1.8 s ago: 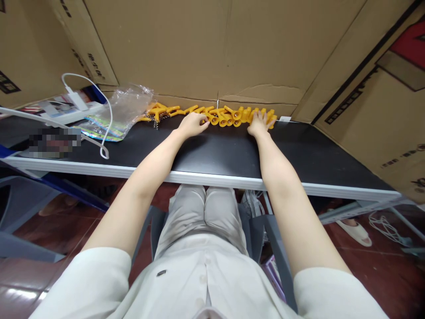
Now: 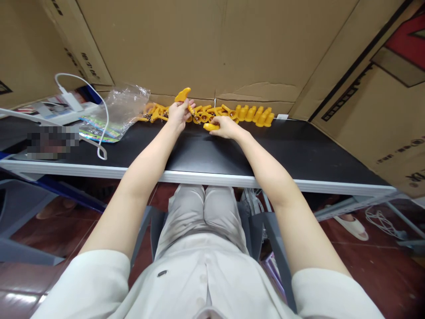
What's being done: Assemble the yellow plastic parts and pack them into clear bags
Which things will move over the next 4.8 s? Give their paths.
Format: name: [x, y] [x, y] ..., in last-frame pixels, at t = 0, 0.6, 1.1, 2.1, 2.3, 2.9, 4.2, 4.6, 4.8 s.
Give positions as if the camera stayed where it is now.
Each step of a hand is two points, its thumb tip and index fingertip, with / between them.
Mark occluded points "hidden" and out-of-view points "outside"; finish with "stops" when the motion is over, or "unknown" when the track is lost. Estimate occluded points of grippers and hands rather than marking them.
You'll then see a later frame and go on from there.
yellow corkscrew T-handle: [185, 98] [190, 98] [197, 104] [198, 112] stops
yellow plastic corkscrew sleeve: [212, 127] [211, 121] [212, 117] [218, 115] [217, 115] [219, 114] [216, 113] [220, 111] [220, 112]
left hand: [194, 92]/[188, 99] [197, 91]/[196, 94] [202, 99]/[203, 102] [200, 118]/[200, 104] [200, 120]/[201, 110] [199, 119]/[200, 109] [195, 116]/[197, 105] stops
right hand: [211, 134]/[210, 129] [206, 127]/[210, 125] [209, 124]/[211, 121] [215, 119]/[216, 113] [217, 119]/[216, 113] [215, 118]/[215, 112] [212, 111]/[224, 114] [222, 91]/[218, 115] [220, 93]/[219, 116]

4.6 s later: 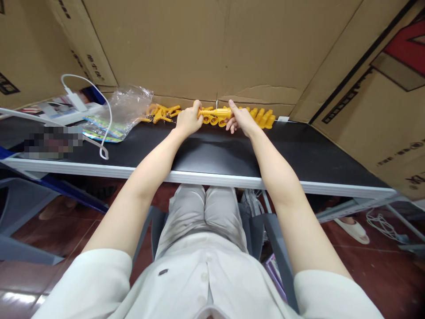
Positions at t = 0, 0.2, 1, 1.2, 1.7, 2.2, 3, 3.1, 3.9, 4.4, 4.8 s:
right hand: [225, 93]/[220, 116] [223, 95]/[221, 117] [225, 93]/[220, 116] [225, 96]/[219, 117] [223, 97]/[222, 115] [219, 106]/[222, 111] [226, 95]/[221, 118] [221, 100]/[221, 118] [220, 98]/[220, 117] [224, 94]/[220, 116] [223, 96]/[221, 116]

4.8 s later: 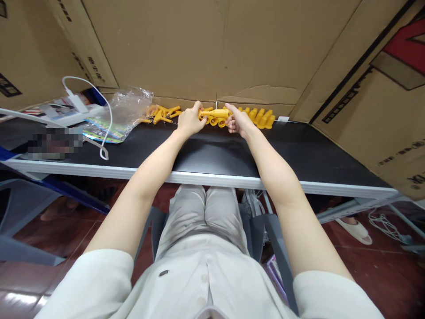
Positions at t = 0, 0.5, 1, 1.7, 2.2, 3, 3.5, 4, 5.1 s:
yellow corkscrew T-handle: [201, 113] [200, 113] [200, 113] [218, 100] [225, 109] stops
yellow corkscrew T-handle: hidden hidden hidden hidden [159, 115] [158, 119] [168, 106] [178, 107] [196, 119]
yellow plastic corkscrew sleeve: hidden hidden hidden [246, 115] [246, 115] [246, 115] [246, 125] [243, 125] [226, 120]
left hand: [203, 120]/[202, 107] [201, 119]/[199, 108] [201, 121]/[200, 105] [194, 121]/[195, 122] [195, 122]/[195, 123] [175, 127]/[165, 114] [176, 105]/[172, 102] [183, 116]/[181, 106] [195, 122]/[197, 118]
right hand: [223, 97]/[220, 117] [218, 100]/[219, 116] [219, 106]/[222, 111] [220, 112]/[216, 104] [238, 109]/[236, 101] [248, 120]/[243, 115] [247, 121]/[245, 116] [238, 130]/[241, 127] [229, 124]/[223, 118]

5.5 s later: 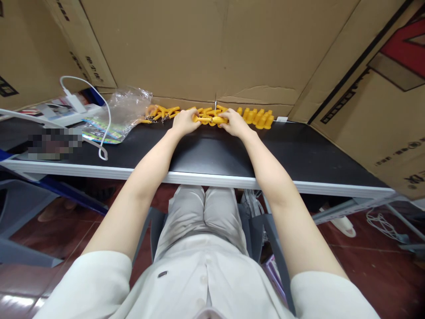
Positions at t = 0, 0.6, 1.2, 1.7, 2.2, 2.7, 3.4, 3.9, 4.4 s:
left hand: [197, 123]/[198, 118] [197, 121]/[198, 116] [198, 118]/[199, 113] [196, 119]/[198, 112] [198, 119]/[200, 111] [197, 119]/[198, 112] [200, 119]/[198, 111] [202, 119]/[200, 110] [202, 119]/[201, 109]
right hand: [218, 125]/[215, 118] [214, 125]/[215, 113] [218, 100]/[226, 121] [214, 112]/[219, 114] [219, 97]/[222, 121] [216, 116]/[219, 110] [216, 115]/[219, 113] [220, 98]/[223, 122] [215, 109]/[220, 115]

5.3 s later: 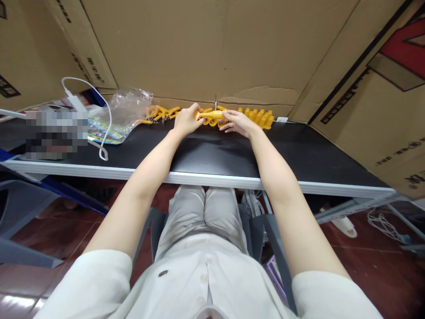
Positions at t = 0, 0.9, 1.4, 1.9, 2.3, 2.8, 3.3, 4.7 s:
yellow corkscrew T-handle: [200, 114] [200, 114] [204, 110] [222, 87] [214, 109] [234, 112] stops
yellow plastic corkscrew sleeve: [217, 114] [218, 114] [223, 110] [233, 92] [220, 116] [236, 118] stops
yellow corkscrew T-handle: hidden hidden hidden hidden hidden [158, 114] [158, 114] [149, 118]
left hand: [202, 119]/[201, 110] [202, 120]/[202, 110] [200, 122]/[200, 102] [196, 123]/[197, 124] [197, 124]/[198, 125] [196, 125]/[198, 126] [197, 125]/[199, 127] [173, 112]/[167, 107]
right hand: [217, 106]/[219, 115] [217, 101]/[219, 115] [223, 94]/[228, 103] [221, 91]/[225, 81] [215, 121]/[212, 111] [240, 106]/[239, 101] [242, 118]/[239, 109] [241, 129]/[245, 125]

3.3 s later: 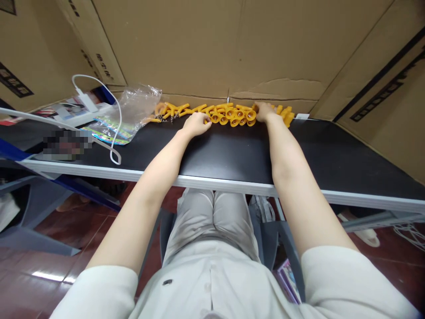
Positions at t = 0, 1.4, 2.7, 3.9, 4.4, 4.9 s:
yellow corkscrew T-handle: [167, 113] [158, 117] [203, 110] [210, 115] stops
yellow plastic corkscrew sleeve: hidden [263, 123] [247, 118] [243, 117] [237, 116] [240, 116]
left hand: [208, 124]/[210, 126] [182, 110]/[175, 105] [203, 115]/[203, 108] [208, 119]/[211, 114] [207, 118]/[209, 113] [208, 118]/[212, 111]
right hand: [256, 115]/[253, 105] [254, 128]/[259, 123] [240, 121]/[241, 114] [236, 122]/[236, 115] [228, 121]/[233, 110] [236, 97]/[236, 115]

